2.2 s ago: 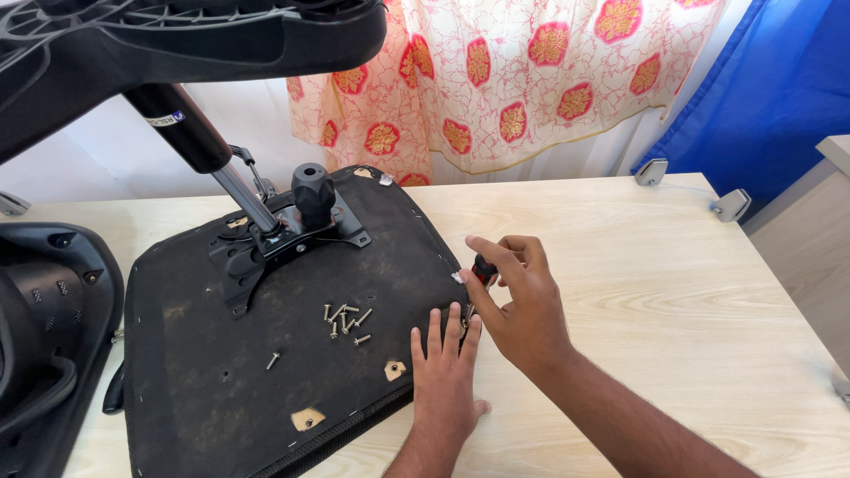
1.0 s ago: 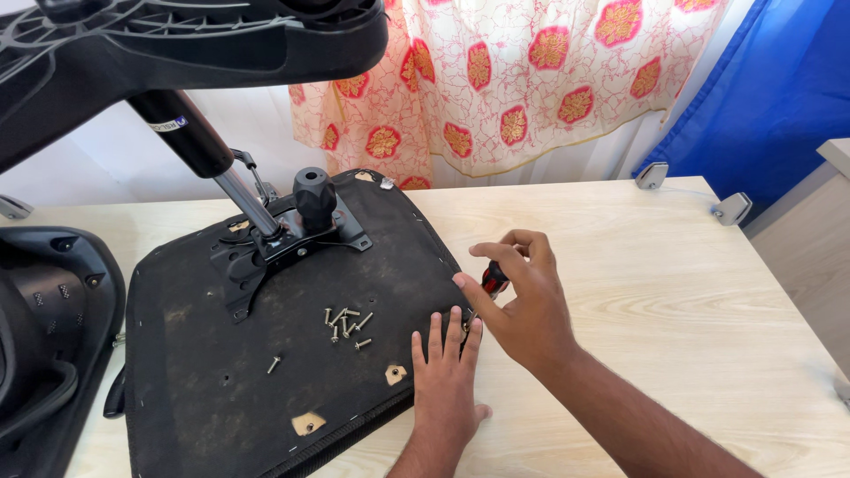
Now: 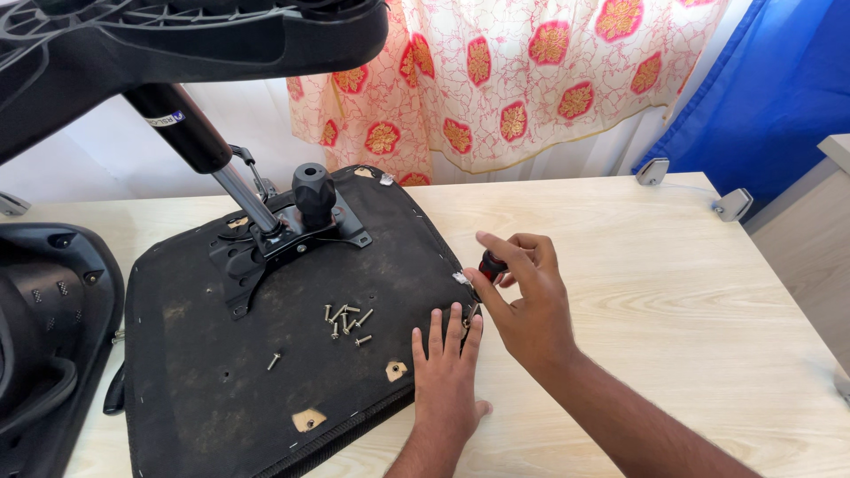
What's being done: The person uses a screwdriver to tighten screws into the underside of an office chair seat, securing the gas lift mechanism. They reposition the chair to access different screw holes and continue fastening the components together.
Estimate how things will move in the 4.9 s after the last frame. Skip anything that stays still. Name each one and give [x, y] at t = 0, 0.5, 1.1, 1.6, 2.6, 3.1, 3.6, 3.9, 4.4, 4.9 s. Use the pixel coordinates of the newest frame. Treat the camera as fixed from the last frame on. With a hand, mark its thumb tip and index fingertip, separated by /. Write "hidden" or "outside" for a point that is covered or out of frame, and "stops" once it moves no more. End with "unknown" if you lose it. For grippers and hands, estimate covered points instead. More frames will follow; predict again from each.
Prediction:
right hand: [472, 278]/[482, 235] [475, 273]/[478, 231] [489, 278]/[485, 240] [474, 286]/[479, 249] [478, 275]/[479, 237] [485, 276]/[482, 237] [466, 281]/[471, 239] [474, 283]/[477, 241] [465, 280]/[471, 245] [479, 273]/[483, 234]

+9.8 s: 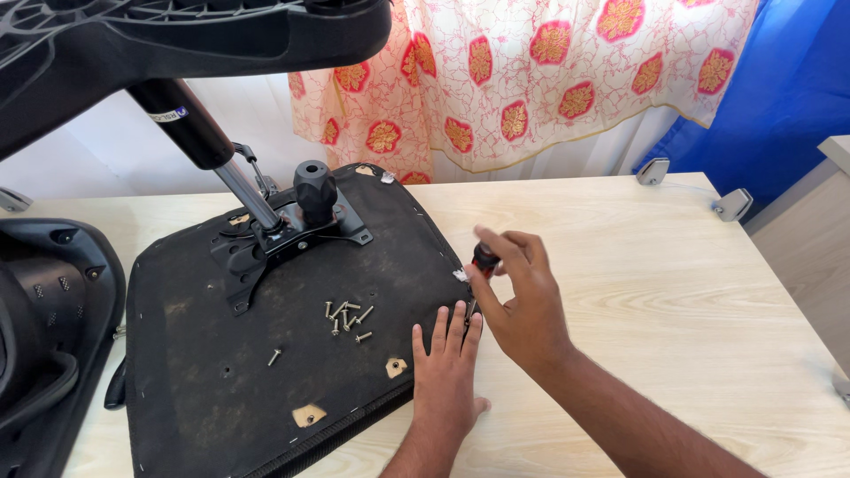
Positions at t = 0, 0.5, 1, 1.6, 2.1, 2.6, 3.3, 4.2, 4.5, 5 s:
right hand: [474, 275]/[481, 232] [492, 270]/[488, 228] [469, 278]/[482, 237] [470, 276]/[471, 234] [485, 273]/[474, 233] [466, 279]/[475, 234] [477, 277]/[478, 240] [459, 281]/[468, 243] [475, 281]/[479, 235] [462, 275]/[475, 241]

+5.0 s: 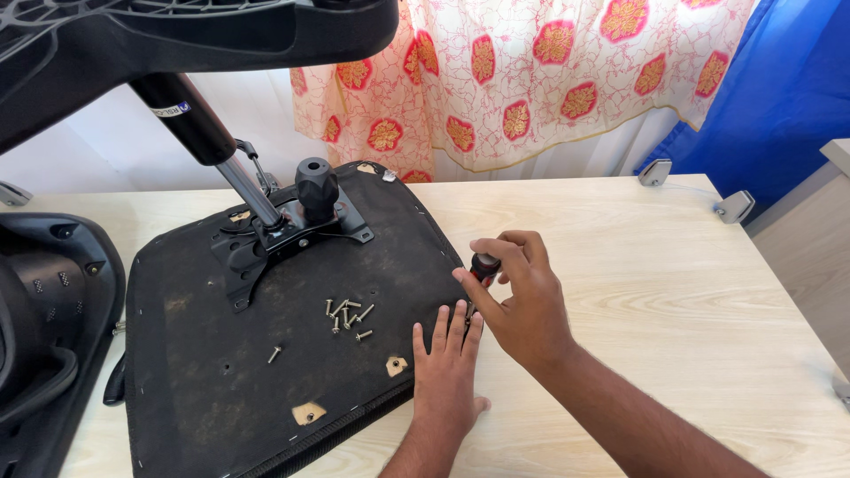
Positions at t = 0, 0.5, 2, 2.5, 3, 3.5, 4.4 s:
right hand: [464, 277]/[476, 243] [470, 271]/[476, 227] [465, 274]/[476, 233] [473, 267]/[478, 220] [482, 276]/[474, 228] [483, 277]/[479, 228] [470, 271]/[472, 231]

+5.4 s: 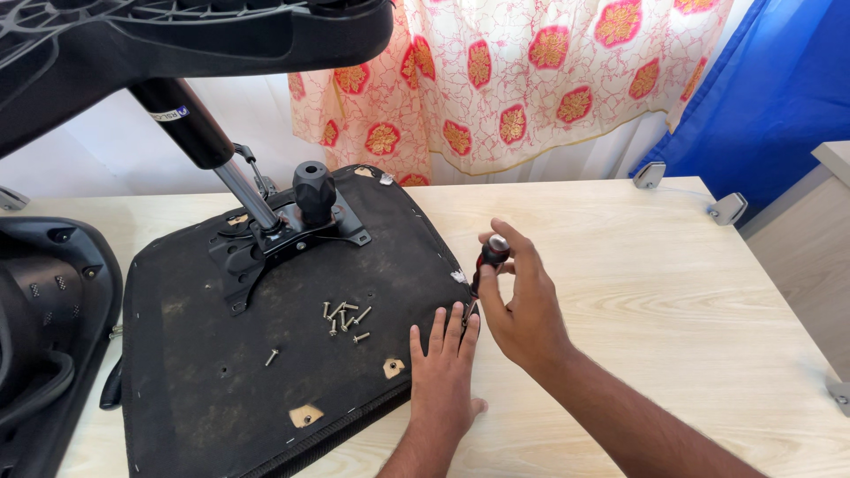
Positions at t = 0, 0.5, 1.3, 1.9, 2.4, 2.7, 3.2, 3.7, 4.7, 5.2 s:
red and black screwdriver: [485, 267] [480, 272] [481, 272] [482, 271] [487, 271] [494, 267] [526, 264] [541, 270] [531, 271] [534, 274]
left hand: [484, 411]/[472, 316] [484, 412]/[472, 318] [483, 412]/[471, 318] [485, 411]/[472, 317] [485, 410]/[473, 317] [489, 402]/[474, 319] [480, 335]/[478, 323] [479, 317]/[480, 306] stops
right hand: [485, 269]/[495, 225] [482, 269]/[476, 231] [478, 276]/[478, 231] [471, 274]/[478, 231] [476, 273]/[487, 229] [483, 267]/[496, 225] [522, 257]/[550, 216] [539, 262]/[569, 222] [530, 267]/[556, 228] [534, 270]/[559, 236]

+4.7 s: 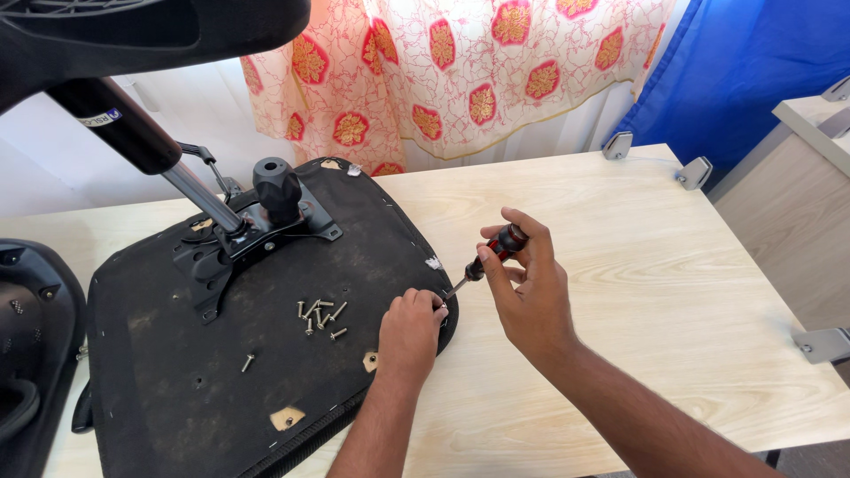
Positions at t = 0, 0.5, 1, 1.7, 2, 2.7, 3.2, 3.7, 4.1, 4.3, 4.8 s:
red and black screwdriver: [486, 258] [491, 260] [506, 262] [515, 265] [520, 264] [515, 269] [496, 292] [516, 386] [544, 433] [562, 448] [528, 406]
metal screw: [440, 307] [440, 304] [443, 304] hidden hidden [300, 324] [300, 333] stops
left hand: [445, 310]/[437, 306] [444, 310]/[433, 308] [443, 308]/[434, 307] [445, 312]/[431, 310] [440, 306]/[433, 308] [296, 331]/[293, 320] [348, 405]/[311, 373] [378, 439]/[326, 382] [381, 445]/[331, 381] [382, 444]/[335, 380] [226, 446]/[234, 438]
right hand: [484, 254]/[507, 212] [490, 256]/[513, 220] [513, 247]/[537, 218] [525, 245]/[552, 225] [532, 242]/[562, 225] [529, 249]/[556, 230] [491, 282]/[504, 257] [498, 400]/[487, 379] [516, 442]/[535, 453] [513, 429]/[534, 454] [505, 402]/[526, 430]

